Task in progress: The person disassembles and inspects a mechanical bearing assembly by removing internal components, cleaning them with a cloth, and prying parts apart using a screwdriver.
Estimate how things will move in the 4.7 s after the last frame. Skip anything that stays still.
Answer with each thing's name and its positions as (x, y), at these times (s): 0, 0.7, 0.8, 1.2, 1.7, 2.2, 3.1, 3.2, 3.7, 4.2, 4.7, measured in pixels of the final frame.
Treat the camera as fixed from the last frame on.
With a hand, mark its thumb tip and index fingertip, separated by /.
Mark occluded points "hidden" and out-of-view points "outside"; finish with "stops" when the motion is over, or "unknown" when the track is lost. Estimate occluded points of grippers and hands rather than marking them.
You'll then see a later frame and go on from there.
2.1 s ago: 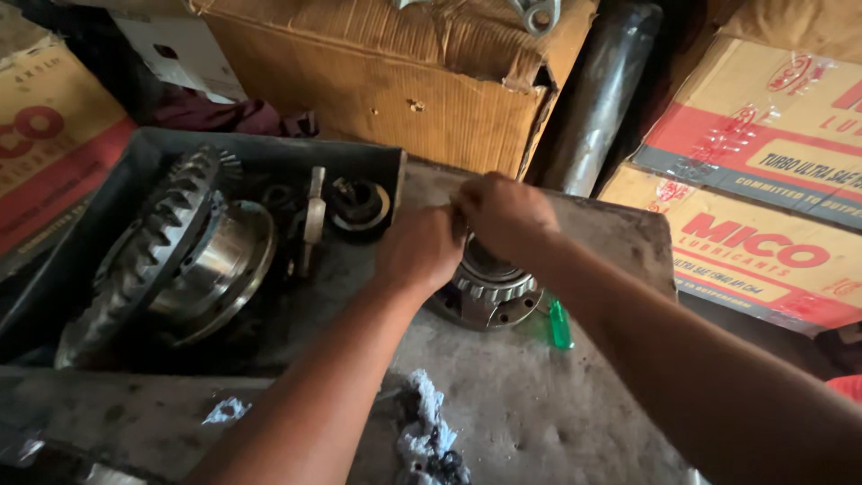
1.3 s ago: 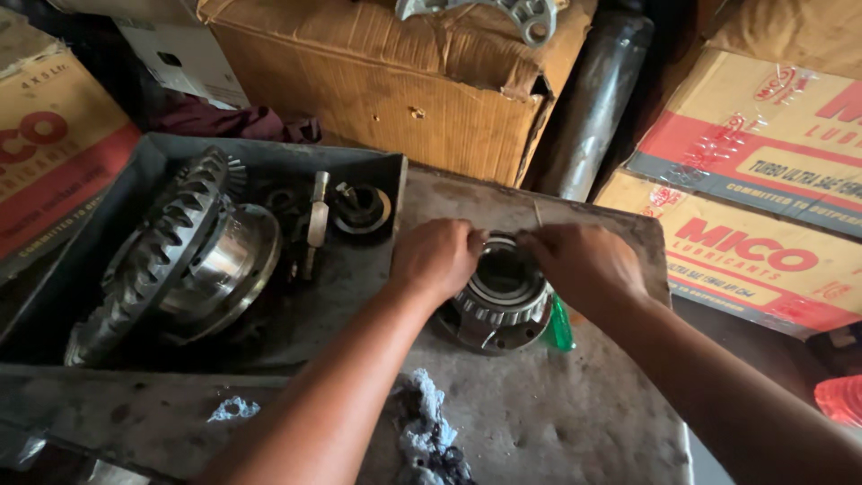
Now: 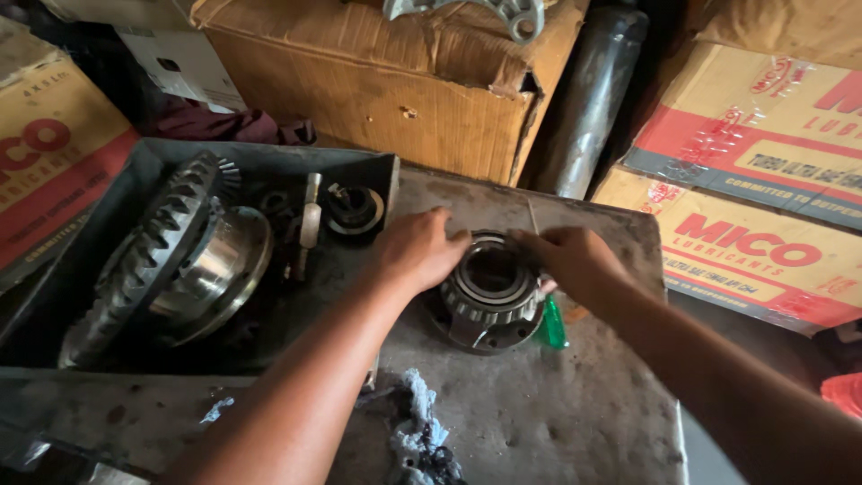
tapered roller bearing on flanged metal hub: (490, 286) (491, 284) (491, 284) (494, 285) (490, 283) (487, 284) (479, 270) (478, 270) (480, 268) (488, 264) (487, 267)
dark greasy wad of cleaning cloth: (535, 261) (533, 263) (533, 263) (533, 262) (538, 272) (542, 289) (533, 283) (532, 272) (535, 278) (534, 216) (519, 222)
left hand: (466, 234)/(444, 217) (469, 234)/(449, 244) (471, 233)/(451, 243) (468, 230)/(454, 239) (471, 233)/(449, 254) (468, 230)/(456, 237) (454, 221)/(443, 227) (455, 227)/(444, 230) (451, 224)/(432, 205) (465, 234)/(440, 239) (457, 225)/(436, 227)
right hand: (515, 236)/(528, 261) (510, 236)/(532, 259) (505, 233)/(527, 253) (515, 227)/(527, 248) (524, 245)/(534, 276) (526, 255)/(543, 313) (518, 253)/(531, 300) (523, 243)/(540, 271) (516, 253)/(534, 277) (528, 204)/(545, 195) (505, 230)/(526, 202)

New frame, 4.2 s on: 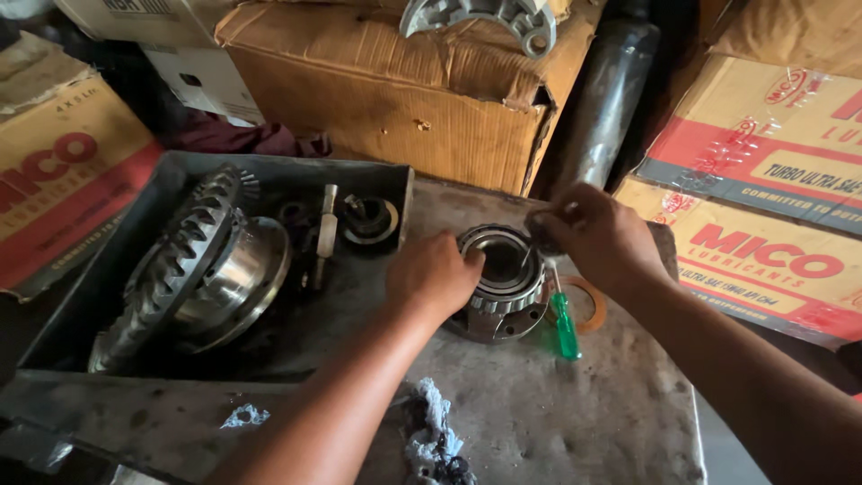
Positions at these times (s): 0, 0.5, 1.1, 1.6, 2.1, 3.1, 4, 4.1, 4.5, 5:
dark greasy wad of cleaning cloth: (547, 233) (533, 239) (483, 293) (485, 282) (531, 245) (540, 251) (526, 253) (535, 256) (539, 267) (540, 290)
left hand: (478, 250)/(453, 254) (470, 241)/(450, 242) (465, 239)/(458, 247) stops
right hand: (542, 221)/(558, 213) (518, 247)/(540, 220) (488, 302)/(479, 280) (475, 299)/(479, 282) (537, 255)/(535, 242) (565, 264)/(545, 249) (526, 250)/(528, 244) (531, 258)/(542, 265) (529, 246)/(544, 254) (531, 258)/(558, 302)

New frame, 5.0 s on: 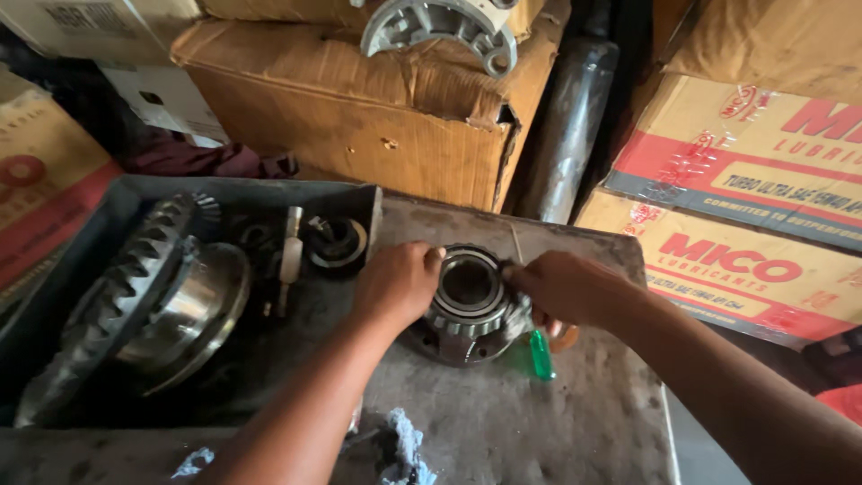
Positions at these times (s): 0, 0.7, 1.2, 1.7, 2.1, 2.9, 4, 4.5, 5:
dark greasy wad of cleaning cloth: (519, 304) (497, 256) (490, 256) (484, 256) (477, 251) (462, 242) hidden (503, 335) (463, 250)
right hand: (508, 272)/(537, 315) (489, 252)/(507, 268) (440, 238)/(444, 236) (488, 244)/(497, 257) (436, 238)/(441, 235) (462, 242)/(470, 234) (433, 239)/(434, 236) (497, 300)/(512, 326) (469, 251)/(465, 240)

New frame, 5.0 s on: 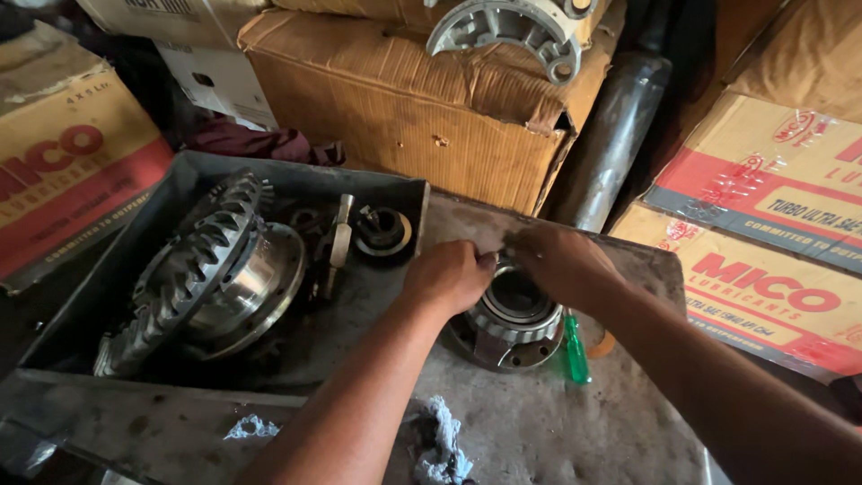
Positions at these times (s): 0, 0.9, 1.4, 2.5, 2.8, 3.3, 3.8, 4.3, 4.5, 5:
dark greasy wad of cleaning cloth: (517, 249) (520, 246) (562, 287) (603, 321) stops
left hand: (493, 254)/(474, 265) (499, 255)/(476, 261) (502, 255)/(475, 264) (481, 256)/(471, 266) (490, 256)/(473, 266) (494, 267)/(474, 283) (502, 265)/(480, 261) (502, 262)/(477, 268) (499, 262)/(475, 266) (495, 263)/(484, 266)
right hand: (514, 253)/(509, 242) (522, 252)/(522, 244) (554, 280)/(561, 282) (484, 312)/(531, 277) (533, 273)/(546, 275) (551, 272)/(550, 287) (547, 270)/(544, 281) (549, 269)/(545, 278) (541, 269)/(543, 284) (556, 268)/(550, 279)

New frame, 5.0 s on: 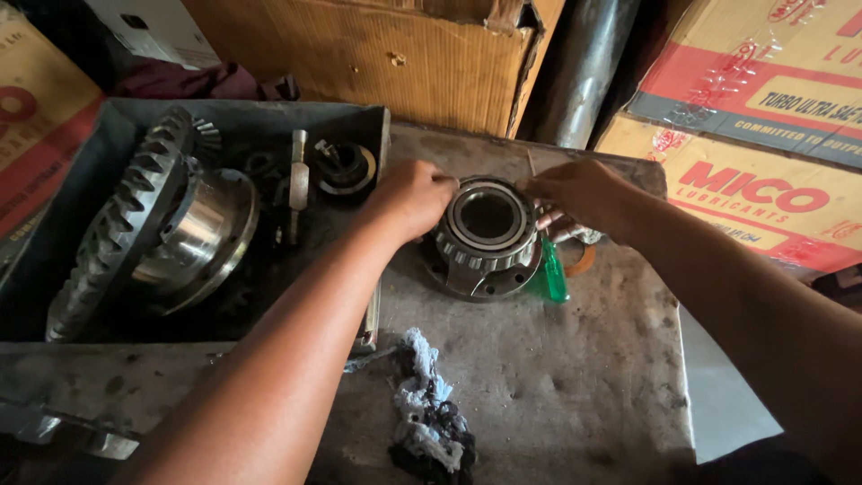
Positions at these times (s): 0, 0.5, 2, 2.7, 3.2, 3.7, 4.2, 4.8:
right hand: (526, 181)/(521, 195) (522, 187)/(523, 195) (508, 177)/(509, 188) (451, 278)/(448, 155) (458, 269)/(451, 154) (465, 239)/(485, 171) (452, 255)/(485, 179) (448, 266)/(454, 166)

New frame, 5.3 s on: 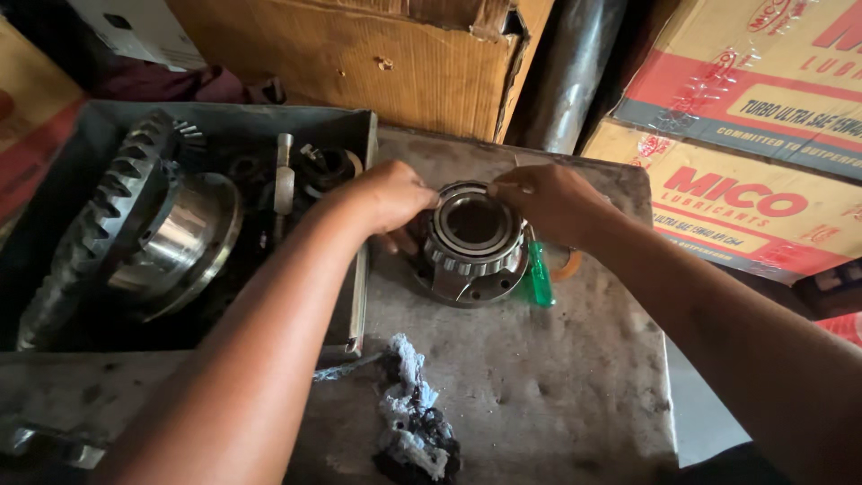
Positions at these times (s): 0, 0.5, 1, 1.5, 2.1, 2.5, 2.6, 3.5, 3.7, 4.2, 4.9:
green-handled screwdriver: (537, 259) (537, 259) (537, 259) (537, 259) (537, 259) (537, 259) (537, 259) (544, 262) (571, 227) (563, 219) (551, 206)
left hand: (439, 201)/(431, 216) (441, 200)/(430, 200) (451, 188)/(435, 185) (447, 195)/(443, 190) (449, 192)/(444, 186) (453, 196)/(439, 195) (447, 198)/(434, 205) (447, 190)/(437, 191) (446, 191)/(438, 193) (446, 190)/(437, 193) (452, 194)/(435, 195)
right hand: (498, 191)/(502, 182) (509, 190)/(511, 193) (507, 200)/(504, 198) (496, 192)/(503, 209) (495, 192)/(503, 202) (499, 186)/(508, 212) (513, 197)/(518, 220) (530, 234)/(542, 230) (544, 194)/(550, 198) (584, 175)/(586, 181) (538, 212)/(535, 210)

